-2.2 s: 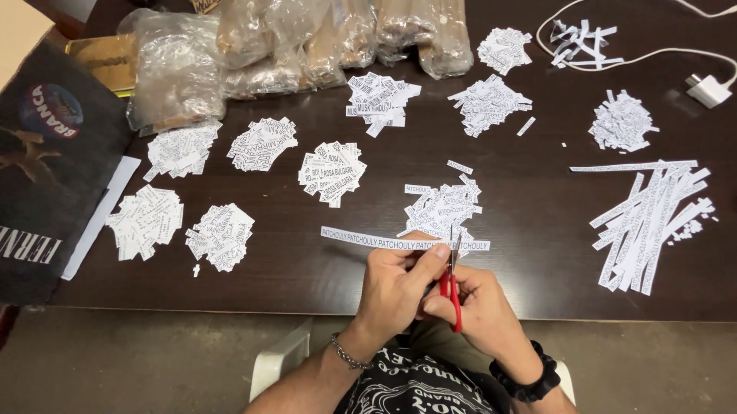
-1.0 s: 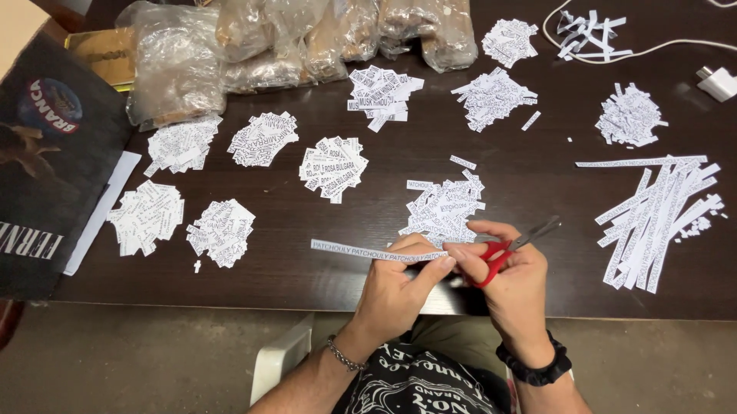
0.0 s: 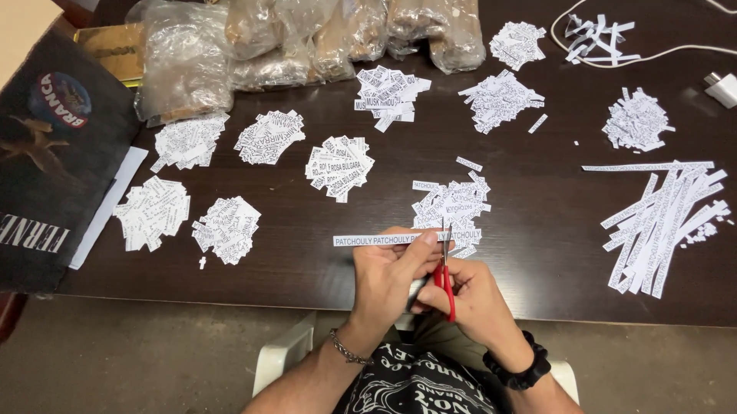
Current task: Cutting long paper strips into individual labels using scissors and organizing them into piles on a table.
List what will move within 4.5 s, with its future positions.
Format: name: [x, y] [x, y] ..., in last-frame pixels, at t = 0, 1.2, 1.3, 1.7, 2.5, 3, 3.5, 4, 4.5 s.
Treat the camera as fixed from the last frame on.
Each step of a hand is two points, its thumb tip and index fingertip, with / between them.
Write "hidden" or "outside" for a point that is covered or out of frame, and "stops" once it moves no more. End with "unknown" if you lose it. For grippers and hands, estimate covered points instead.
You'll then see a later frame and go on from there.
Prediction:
red-handled scissors: [444, 269] [446, 274] [440, 271] [446, 266] [519, 236] [447, 264] [499, 279] [580, 352] [637, 337]
Patchouly paper strip: [407, 239] [410, 222] [421, 228] [427, 235] [426, 228] [445, 234] hidden hidden hidden
left hand: [433, 236]/[439, 238] [416, 222]/[424, 227] [428, 228]/[436, 235] [431, 233]/[442, 247] [409, 231]/[413, 232] [430, 236]/[434, 243] [449, 242]/[407, 277] [532, 220]/[551, 227] [558, 168]/[567, 177]
right hand: [414, 290]/[409, 287] [416, 299]/[412, 282] [408, 294]/[407, 285] [418, 283]/[414, 283] [472, 237]/[474, 232] [416, 284]/[414, 282] [488, 294]/[457, 296] [587, 384]/[524, 364] [615, 342]/[568, 328]

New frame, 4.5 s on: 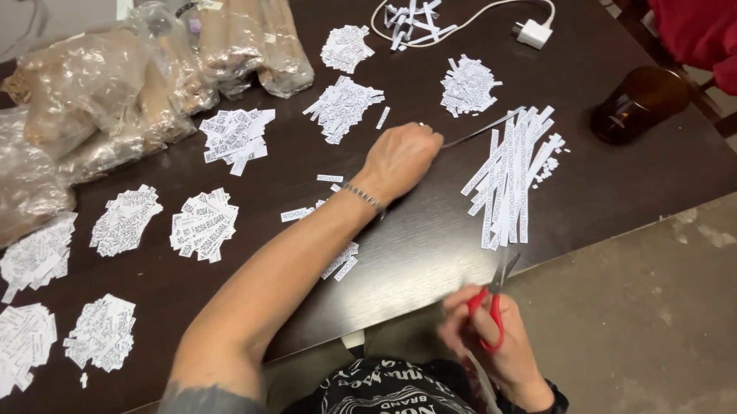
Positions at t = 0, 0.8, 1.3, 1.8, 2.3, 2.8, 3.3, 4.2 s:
red-handled scissors: [494, 294] [410, 237] [361, 239] [369, 242] [327, 278] [299, 300] [353, 255] [303, 297]
Patchouly paper strip: [472, 135] [306, 288] [251, 273] [229, 270] [182, 279] [227, 285] [228, 290] [243, 282]
left hand: [411, 153]/[419, 159] [235, 360]/[232, 355] [345, 374]/[331, 349] [248, 273]/[260, 286] [224, 263]/[244, 270] [265, 274]/[279, 276] [260, 283]/[273, 276] [263, 271]/[277, 274]
right hand: [474, 308]/[444, 306] [362, 250]/[374, 250] [315, 249]/[325, 236] [318, 252]/[332, 240] [301, 299]/[299, 292] [268, 334]/[277, 320] [307, 270]/[310, 260] [274, 331]/[275, 325]

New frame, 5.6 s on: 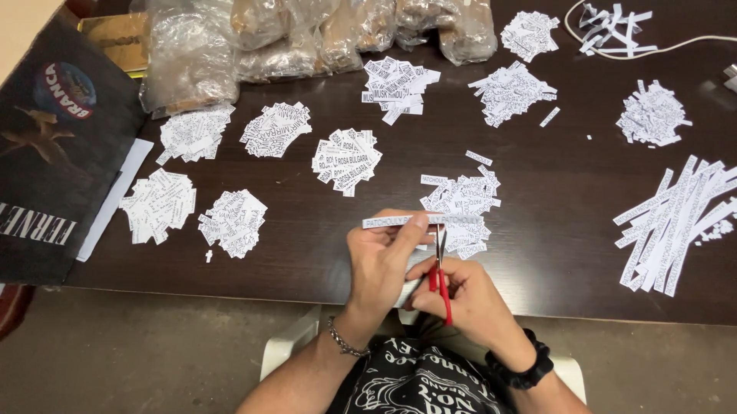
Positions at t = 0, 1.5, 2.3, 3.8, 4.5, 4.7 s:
red-handled scissors: [439, 271] [450, 270] [467, 262] [659, 367] [563, 338] [574, 342]
Patchouly paper strip: hidden hidden hidden [600, 225] [547, 326] [536, 334]
left hand: [422, 217]/[427, 224] [417, 219]/[422, 223] [432, 223]/[435, 238] [556, 337]/[564, 260] [535, 352]/[526, 349] [503, 369]/[490, 369]
right hand: [409, 299]/[408, 282] [420, 292]/[417, 275] [446, 288]/[429, 286] [654, 387]/[590, 366] [515, 325]/[510, 332] [530, 326]/[518, 329]

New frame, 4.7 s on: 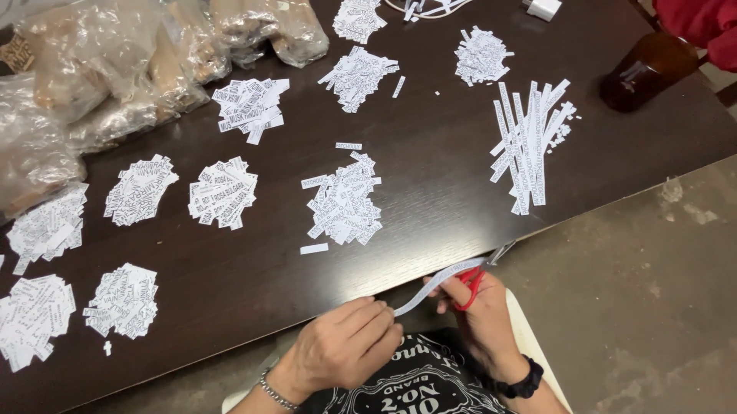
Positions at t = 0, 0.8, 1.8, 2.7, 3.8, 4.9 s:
red-handled scissors: [478, 274] [416, 319] [381, 245] [365, 251] [366, 246] [400, 201]
Patchouly paper strip: [435, 282] [327, 305] [256, 239] [297, 243] [279, 222] [312, 237]
left hand: [402, 327]/[394, 333] [286, 332]/[288, 315] [282, 220]/[292, 221] [324, 224]/[329, 233] [296, 215]/[312, 219] [323, 237]/[325, 234]
right hand: [439, 276]/[432, 282] [365, 311]/[368, 306] [357, 283]/[353, 266] [344, 285]/[342, 276] [348, 281]/[337, 268] [352, 224]/[361, 201]

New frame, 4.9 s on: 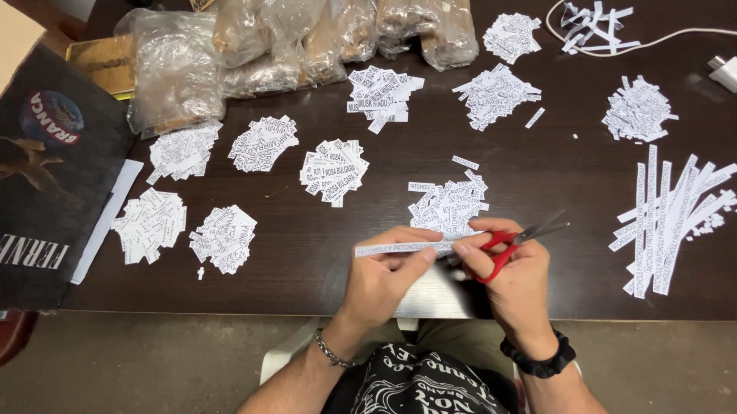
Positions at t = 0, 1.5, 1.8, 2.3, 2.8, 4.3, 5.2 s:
red-handled scissors: [515, 241] [507, 240] [506, 243] [485, 260] [445, 269] [702, 377] [587, 287]
Patchouly paper strip: [416, 246] [415, 248] [415, 249] [425, 228] [443, 235] hidden hidden
Patchouly paper strip: [640, 229] [640, 229] [640, 229] [640, 229] [640, 229] [631, 255] [534, 295]
Patchouly paper strip: hidden hidden hidden hidden hidden [652, 269] [607, 261]
left hand: [433, 252]/[433, 249] [438, 250]/[438, 252] [439, 251]/[439, 252] [408, 230]/[413, 231] [428, 236]/[432, 242] [577, 316]/[578, 320] [466, 350]/[461, 355]
right hand: [456, 247]/[470, 226] [453, 247]/[466, 226] [456, 245]/[468, 222] [440, 278]/[444, 261] [418, 295]/[408, 285] [704, 401]/[624, 370] [526, 286]/[529, 269]

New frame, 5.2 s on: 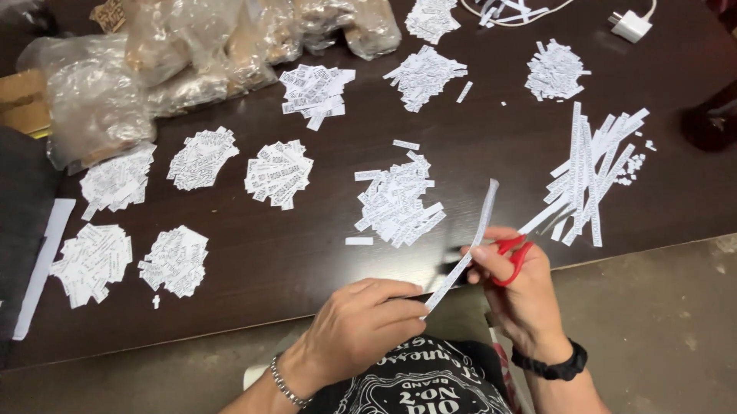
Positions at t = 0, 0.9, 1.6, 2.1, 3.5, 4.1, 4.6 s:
red-handled scissors: [527, 239] [487, 207] [406, 239] [413, 231] [400, 236] [469, 192] [389, 245]
Patchouly paper strip: [470, 253] [356, 247] [341, 207] [324, 206] [340, 206] [346, 211] [351, 210]
left hand: [420, 319]/[418, 325] [388, 238]/[391, 226] [379, 203]/[384, 205] [379, 200]/[387, 203] [368, 204]/[378, 207] [350, 207]/[359, 214] [363, 207]/[373, 212]
right hand: [474, 250]/[476, 233] [428, 208]/[437, 198] [380, 265]/[379, 258] [384, 252]/[382, 254] [375, 256]/[368, 255] [415, 201]/[421, 187] [363, 273]/[370, 277]

